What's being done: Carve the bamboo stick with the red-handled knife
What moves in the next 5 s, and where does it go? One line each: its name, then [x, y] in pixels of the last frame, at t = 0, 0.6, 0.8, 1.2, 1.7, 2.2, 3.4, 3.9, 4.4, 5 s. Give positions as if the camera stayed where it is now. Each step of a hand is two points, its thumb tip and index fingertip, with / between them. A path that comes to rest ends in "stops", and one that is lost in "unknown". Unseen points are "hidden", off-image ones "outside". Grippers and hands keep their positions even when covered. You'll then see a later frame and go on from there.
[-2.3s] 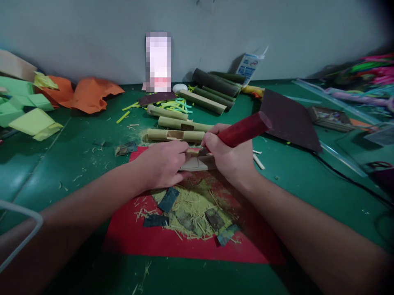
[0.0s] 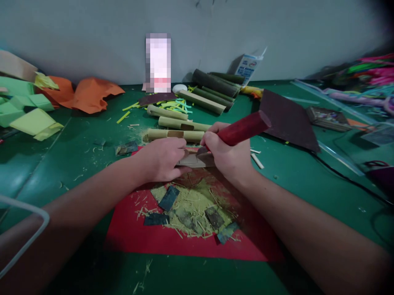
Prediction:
red-handled carving knife: [233, 134] [232, 131] [231, 131] [235, 134] [231, 132] [233, 130] [238, 141] [235, 142] [238, 138] [238, 138]
left hand: [187, 167]/[182, 159] [186, 167]/[183, 158] [186, 167]/[184, 158] [188, 167]/[185, 159] [186, 167]/[183, 157] [187, 165]/[183, 157] [191, 169]/[189, 161] [191, 170]/[189, 160] [189, 168]/[190, 160] [190, 168]/[187, 161]

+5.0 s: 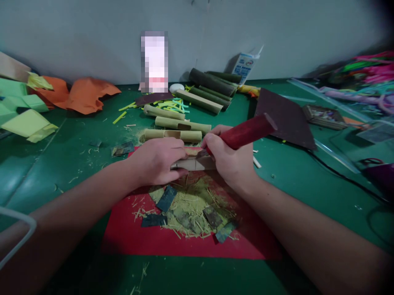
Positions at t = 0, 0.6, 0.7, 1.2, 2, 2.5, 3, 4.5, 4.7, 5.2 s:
red-handled carving knife: [235, 138] [228, 136] [225, 136] [224, 132] [229, 130] [227, 132] [224, 133] [230, 128] [228, 129] [207, 141]
right hand: [207, 136]/[209, 147] [200, 134]/[207, 144] [198, 135]/[205, 142] [199, 135]/[205, 142] [204, 132]/[205, 140] [201, 134]/[207, 141] [200, 134]/[206, 144] [205, 132]/[207, 139] [203, 133]/[207, 141] [188, 144]/[196, 149]

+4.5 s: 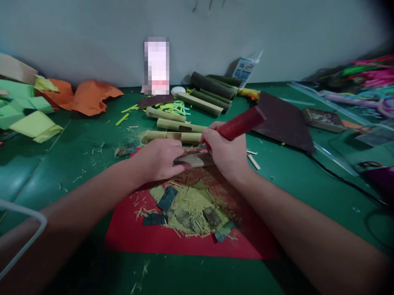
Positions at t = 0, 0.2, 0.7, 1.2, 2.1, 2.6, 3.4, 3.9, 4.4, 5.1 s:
red-handled carving knife: [230, 130] [228, 131] [207, 143] [221, 128] [221, 132] [225, 140] [229, 142] [229, 139] [229, 141] [219, 139]
right hand: [205, 134]/[207, 140] [203, 135]/[207, 142] [188, 146]/[196, 150] [199, 137]/[202, 144] [199, 139]/[202, 145] [203, 127]/[202, 133] [223, 119]/[217, 122] [202, 138]/[207, 143] [196, 139]/[205, 144] [196, 144]/[201, 150]

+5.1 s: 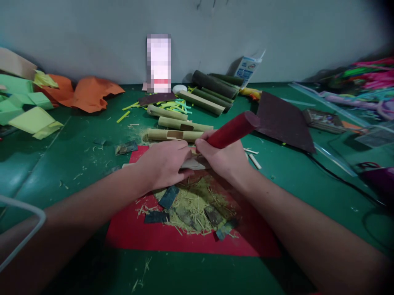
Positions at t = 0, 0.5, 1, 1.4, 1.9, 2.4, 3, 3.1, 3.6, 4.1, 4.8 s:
red-handled carving knife: [222, 138] [228, 140] [222, 141] [220, 139] [223, 136] [222, 135] [221, 134] [220, 136] [221, 134] [227, 133] [245, 123]
left hand: [189, 169]/[186, 159] [190, 168]/[187, 157] [192, 162]/[183, 158] [190, 166]/[183, 156] [189, 165]/[183, 155] [191, 164]/[184, 156] [189, 164]/[184, 155] [190, 165]/[185, 154] [190, 164]/[183, 156] [189, 164]/[183, 156] [191, 170]/[200, 137]

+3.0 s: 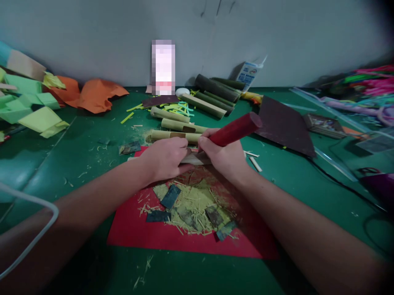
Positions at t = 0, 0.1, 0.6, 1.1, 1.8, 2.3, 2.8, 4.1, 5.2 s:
red-handled carving knife: [223, 137] [222, 138] [223, 136] [229, 136] [246, 126] [235, 143] [246, 134] [229, 138] [220, 140]
left hand: [191, 166]/[185, 156] [192, 166]/[187, 156] [192, 166]/[185, 157] [191, 166]/[185, 157] [193, 171]/[202, 139] [196, 169]/[206, 138] [190, 168]/[199, 143] [188, 166]/[187, 158] [192, 165]/[185, 160]
right hand: [199, 141]/[202, 146] [199, 141]/[202, 146] [200, 140]/[203, 146] [200, 141]/[204, 148] [225, 130]/[224, 122] [204, 143]/[215, 149] [219, 127]/[219, 131] [201, 139]/[208, 146] [197, 144]/[204, 149]

